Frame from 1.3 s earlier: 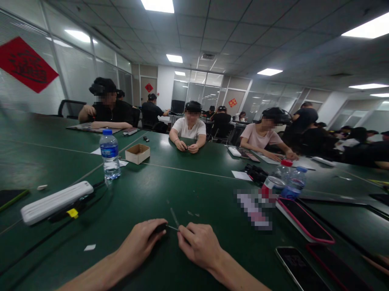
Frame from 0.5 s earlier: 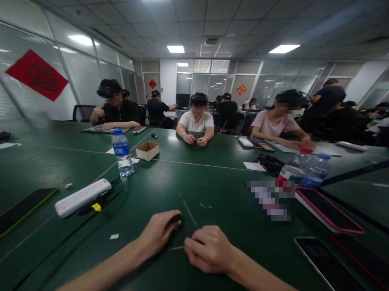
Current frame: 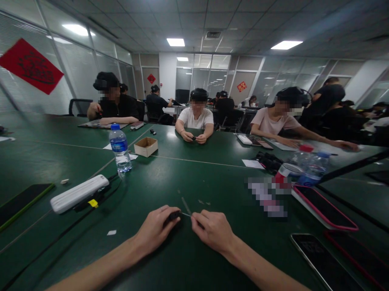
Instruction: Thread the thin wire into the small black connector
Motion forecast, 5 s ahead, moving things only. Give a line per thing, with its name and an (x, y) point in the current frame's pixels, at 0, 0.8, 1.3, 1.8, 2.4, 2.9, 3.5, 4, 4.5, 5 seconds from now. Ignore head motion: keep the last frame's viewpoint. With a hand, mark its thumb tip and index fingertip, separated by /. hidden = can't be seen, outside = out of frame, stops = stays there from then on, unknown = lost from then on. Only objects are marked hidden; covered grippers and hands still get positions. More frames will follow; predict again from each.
thin metal wire tool with black handle: (191, 217) (191, 219) (192, 220) (190, 217) (190, 219) (190, 223) (190, 216) (189, 218) (177, 260) (189, 220)
right hand: (195, 218)/(194, 221) (195, 222)/(193, 223) (193, 223)/(193, 225) (193, 219)/(192, 221) (194, 222)/(193, 222) (191, 226)/(191, 227) (192, 218)/(191, 220) (192, 221)/(191, 223) (186, 248)/(188, 247) (191, 222)/(192, 221)

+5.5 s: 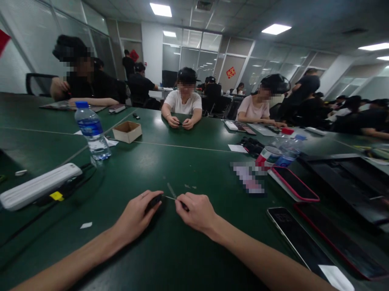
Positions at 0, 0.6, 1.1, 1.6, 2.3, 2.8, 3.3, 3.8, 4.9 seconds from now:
thin metal wire tool with black handle: (176, 200) (178, 203) (175, 201) (175, 200) (176, 201) (169, 218) (175, 200) stops
left hand: (159, 204)/(164, 194) (160, 205)/(168, 194) (160, 203)/(166, 194) (160, 203)/(166, 194) (161, 205)/(167, 197) (163, 209)/(168, 202) (161, 206)/(166, 196) stops
right hand: (177, 203)/(178, 204) (178, 204)/(180, 206) (179, 202)/(178, 204) (178, 202)/(177, 204) (177, 203)/(178, 205) (172, 220)/(177, 220) (177, 202)/(179, 204) stops

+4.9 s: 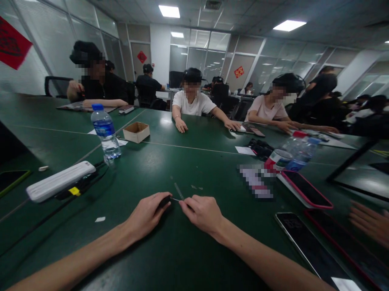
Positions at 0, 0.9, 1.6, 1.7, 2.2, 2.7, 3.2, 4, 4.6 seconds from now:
small black connector: (165, 201) (164, 205) (158, 195) (159, 193) (160, 201) (163, 203) (163, 206) stops
thin metal wire tool with black handle: (181, 201) (177, 214) (177, 210) (178, 207) (183, 204) (184, 203) (182, 206) (183, 204) (183, 203)
left hand: (168, 204)/(172, 196) (170, 208)/(176, 199) (160, 195)/(166, 193) (162, 197)/(164, 189) (167, 204)/(166, 198) (168, 204)/(164, 201) (168, 206)/(164, 205) (168, 208)/(172, 197) (171, 209)/(168, 206)
right hand: (182, 203)/(185, 206) (178, 215)/(181, 216) (179, 211)/(180, 213) (181, 209)/(182, 210) (185, 205)/(187, 207) stops

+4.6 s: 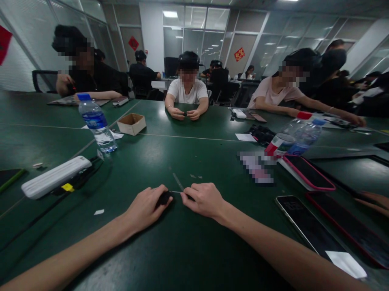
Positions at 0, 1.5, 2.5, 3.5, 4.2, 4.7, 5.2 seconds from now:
thin metal wire tool with black handle: (182, 192) (182, 196) (180, 194) (180, 197) (178, 199) (176, 203) (179, 198)
left hand: (170, 199)/(168, 196) (170, 200)/(175, 189) (169, 194)/(172, 193) (169, 198)/(171, 197) (170, 202)/(163, 206) stops
right hand: (184, 194)/(186, 195) (185, 197)/(186, 199) (181, 195)/(183, 197) (182, 198)/(184, 200) (182, 199)/(185, 200) (180, 203)/(184, 204) (181, 199)/(185, 201)

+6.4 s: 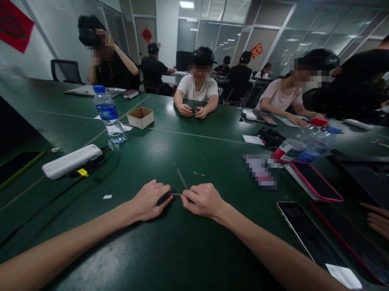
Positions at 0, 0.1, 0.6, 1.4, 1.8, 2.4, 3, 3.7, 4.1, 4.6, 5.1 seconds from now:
thin metal wire tool with black handle: (182, 195) (181, 195) (181, 192) (178, 216) (182, 191) (182, 194) (182, 198) (184, 197) (182, 193) (180, 196) (180, 198)
right hand: (184, 195)/(186, 197) (184, 198)/(186, 199) (184, 192)/(187, 193) (181, 209)/(186, 208) (185, 192)/(187, 193) (184, 195)/(188, 196) (184, 199)/(187, 201) (184, 198)/(186, 200) (185, 194)/(189, 196) (184, 197)/(188, 199) (183, 198)/(187, 200)

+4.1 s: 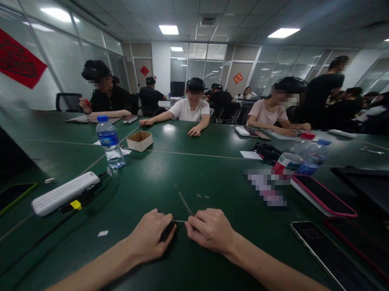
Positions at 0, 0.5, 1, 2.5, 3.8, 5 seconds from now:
small black connector: (167, 230) (166, 231) (167, 232) (167, 223) (166, 229) (167, 219)
thin metal wire tool with black handle: (186, 221) (184, 225) (185, 227) outside (183, 225) (186, 218)
left hand: (175, 226)/(169, 231) (175, 227)/(169, 231) (174, 227)/(169, 230) (175, 222)/(168, 226) (175, 225)/(166, 228) (175, 218)/(167, 221)
right hand: (189, 223)/(193, 225) (189, 226)/(193, 228) (188, 227)/(192, 230) (178, 280)/(187, 271) (187, 226)/(191, 227) (187, 223)/(189, 225)

